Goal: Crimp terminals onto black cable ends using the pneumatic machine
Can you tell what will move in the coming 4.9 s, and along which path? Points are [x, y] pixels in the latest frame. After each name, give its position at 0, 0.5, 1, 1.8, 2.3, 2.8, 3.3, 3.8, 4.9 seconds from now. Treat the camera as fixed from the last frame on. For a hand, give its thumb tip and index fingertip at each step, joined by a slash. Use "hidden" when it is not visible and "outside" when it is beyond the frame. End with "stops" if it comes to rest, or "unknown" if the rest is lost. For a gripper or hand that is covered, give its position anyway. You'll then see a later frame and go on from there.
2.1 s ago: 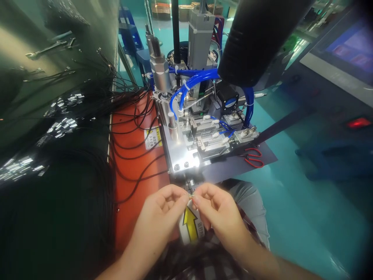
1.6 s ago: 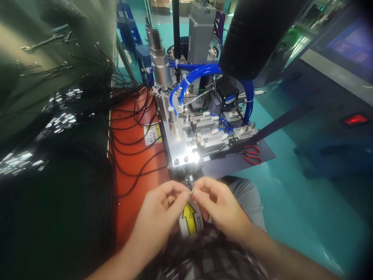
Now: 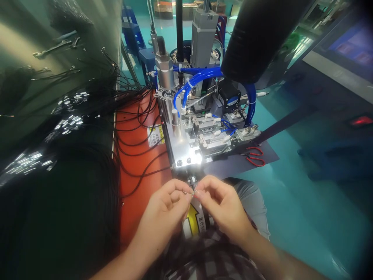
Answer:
left hand: [194, 193]/[191, 197] [196, 197]/[192, 203] [197, 198]/[190, 205] [198, 196]/[194, 203] [197, 199]/[190, 208] stops
right hand: [195, 192]/[197, 197] [195, 197]/[200, 201] [195, 196]/[198, 200] [197, 195]/[201, 204] [199, 189]/[197, 196] [195, 193]/[197, 200] [198, 194]/[199, 201] [195, 193]/[195, 198] [197, 196]/[199, 202]

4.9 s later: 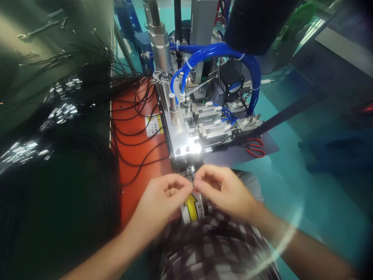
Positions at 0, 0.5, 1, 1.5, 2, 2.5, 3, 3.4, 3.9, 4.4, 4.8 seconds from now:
black cable with stripped wire ends: [193, 186] [192, 182] [193, 170] stops
left hand: [197, 187]/[191, 195] [194, 184]/[193, 187] [180, 177]/[190, 172] [176, 180]/[191, 169] [177, 182]/[191, 169] [177, 185]/[191, 169] [177, 185]/[191, 169] [175, 186]/[191, 169] stops
right hand: [195, 184]/[198, 190] [197, 177]/[199, 185] [196, 166]/[200, 173] [197, 164]/[199, 170] [197, 165]/[199, 171] stops

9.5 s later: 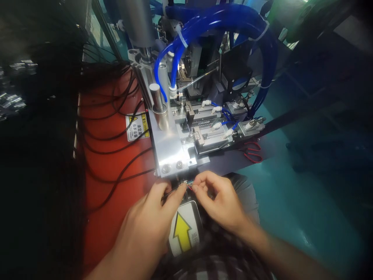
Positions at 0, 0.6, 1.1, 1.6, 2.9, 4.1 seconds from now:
right hand: [196, 186]/[196, 190] [192, 181]/[194, 188] [192, 180]/[195, 188] [191, 179]/[194, 188] [192, 186]/[194, 192] [193, 180]/[192, 185]

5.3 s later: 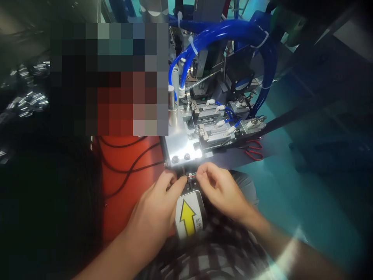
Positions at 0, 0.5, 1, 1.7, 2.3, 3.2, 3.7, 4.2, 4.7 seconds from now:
black cable with stripped wire ends: [188, 177] [189, 177] [188, 177] [188, 178] [164, 188] [165, 187] [164, 186] stops
left hand: [174, 193]/[187, 180] [169, 190]/[184, 179] [169, 187]/[184, 179] [172, 191]/[185, 178] [143, 209]/[153, 197] [133, 216]/[154, 191] [135, 214]/[157, 190] [135, 216]/[155, 190] [134, 214]/[153, 190]
right hand: [198, 175]/[198, 181] [195, 171]/[199, 182] [196, 172]/[197, 181] [196, 172]/[201, 183] [196, 172]/[201, 184] [195, 172]/[200, 184] [200, 169]/[203, 181] [204, 170]/[207, 183] [210, 179]/[214, 191]

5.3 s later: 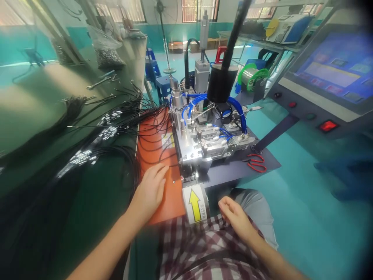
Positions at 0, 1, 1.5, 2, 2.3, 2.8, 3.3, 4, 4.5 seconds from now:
black cable with stripped wire ends: hidden [170, 190] [184, 216] [212, 211] [199, 185] [196, 188] [194, 187] [198, 191] [197, 188]
left hand: [163, 180]/[169, 169] [156, 204]/[170, 199] [157, 220]/[162, 225] [208, 209]/[213, 209] [196, 188]/[196, 202] [199, 191]/[196, 197] [197, 187]/[196, 190] [201, 195]/[201, 198] [198, 189]/[198, 193]
right hand: [218, 202]/[225, 214] [210, 237]/[219, 247] [208, 244]/[211, 247] [211, 208]/[213, 210] [207, 188]/[205, 186] [205, 185]/[201, 185] [197, 189]/[200, 196] [205, 187]/[205, 194] [201, 178]/[201, 186]

